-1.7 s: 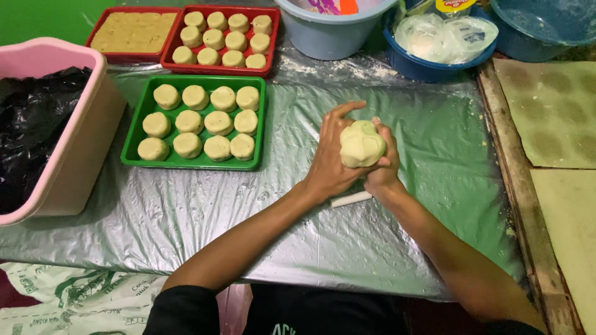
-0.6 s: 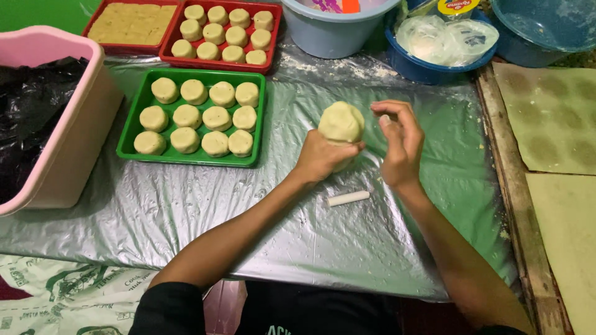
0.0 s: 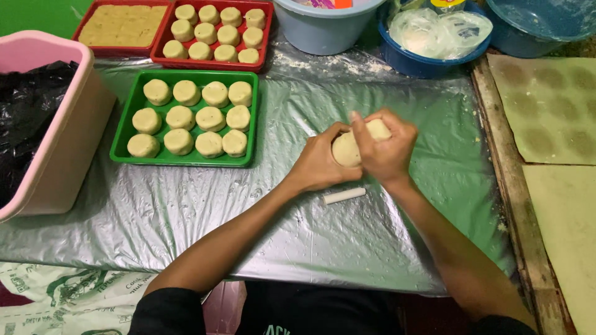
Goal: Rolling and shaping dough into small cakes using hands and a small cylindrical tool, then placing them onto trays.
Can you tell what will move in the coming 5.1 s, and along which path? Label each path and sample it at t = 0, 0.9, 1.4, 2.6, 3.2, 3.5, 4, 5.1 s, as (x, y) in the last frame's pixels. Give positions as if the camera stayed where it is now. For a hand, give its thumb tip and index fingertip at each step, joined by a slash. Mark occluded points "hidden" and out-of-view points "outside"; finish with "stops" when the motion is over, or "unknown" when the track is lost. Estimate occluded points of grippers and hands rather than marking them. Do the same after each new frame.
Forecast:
large lump of pale dough: (359, 143) (340, 149) (333, 162) (338, 155) (333, 137) (350, 132) (400, 115) (407, 120)
left hand: (366, 173)/(355, 136) (325, 115)/(327, 129) (326, 126)/(326, 149) (347, 118)/(339, 148) (319, 104)/(311, 115) (329, 114)/(335, 123) (362, 164)/(356, 163) (364, 164)/(363, 159)
right hand: (354, 115)/(361, 126) (349, 124)/(343, 116) (343, 125)/(350, 162) (358, 122)/(350, 152) (324, 131)/(332, 131) (339, 109)/(355, 120) (414, 84)/(412, 103) (231, 161)/(228, 147)

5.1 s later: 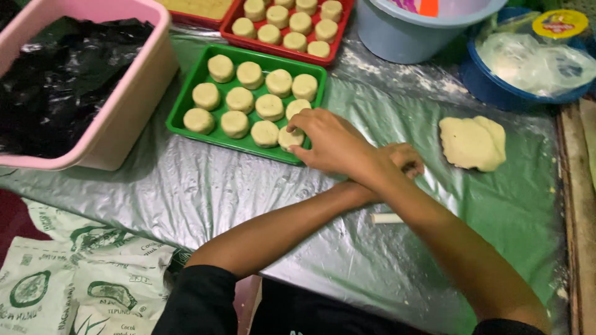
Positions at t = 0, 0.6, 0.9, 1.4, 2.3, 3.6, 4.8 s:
small white cylindrical tube: (389, 219) (389, 219) (389, 219) (389, 219) (389, 219) (412, 139) (404, 134)
small round dough cake: (291, 138) (290, 139) (291, 138) (307, 118) (391, 132) (396, 155) (397, 157)
left hand: (419, 178)/(418, 173) (422, 180)/(421, 176) (422, 180)/(419, 177) (414, 175)/(410, 171) (406, 137)/(396, 132) (402, 177)/(401, 146) (411, 137)/(410, 122)
right hand: (294, 147)/(293, 132) (301, 153)/(295, 131) (298, 153)/(296, 126) (306, 125)/(300, 108) (421, 122)/(419, 132) (416, 143)/(418, 121) (404, 148)/(409, 127)

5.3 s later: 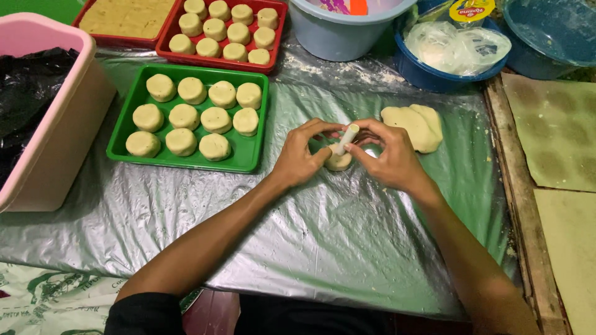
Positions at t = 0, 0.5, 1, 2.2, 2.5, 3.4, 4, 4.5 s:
left hand: (326, 152)/(344, 129) (347, 150)/(350, 127) (345, 153)/(346, 142) (340, 156)/(341, 147) (340, 157)/(341, 149) (338, 179)/(347, 128) stops
right hand: (347, 147)/(347, 128) (351, 154)/(343, 135) (348, 139)/(345, 131) (344, 145)/(342, 138) (345, 146)/(343, 139) (331, 156)/(340, 144) (340, 149)/(346, 136) (341, 149)/(352, 141)

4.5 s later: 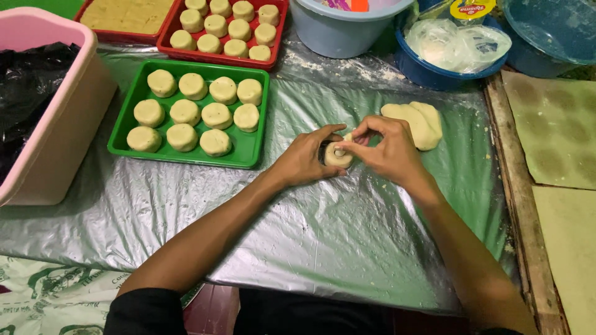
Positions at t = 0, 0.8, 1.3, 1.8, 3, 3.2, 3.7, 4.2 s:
small white cylindrical tube: (344, 144) (345, 136) (345, 134) (342, 130) (338, 127) (335, 122) (329, 123) (325, 129)
tiny dough scrap: hidden (359, 125) (363, 122) (381, 106) hidden hidden hidden hidden
left hand: (340, 177)/(346, 128) (346, 149)/(346, 138) (345, 146)/(343, 138) (342, 143)/(341, 134) (340, 140)/(334, 129) (339, 137)/(334, 126) (330, 134)/(326, 124) (326, 138)/(318, 132)
right hand: (341, 146)/(352, 137) (351, 129)/(357, 120) (357, 120)/(360, 120) (379, 105)/(374, 107) outside/(366, 1) (363, 28)/(369, 41) (373, 159)/(367, 149) (350, 151)/(351, 142)

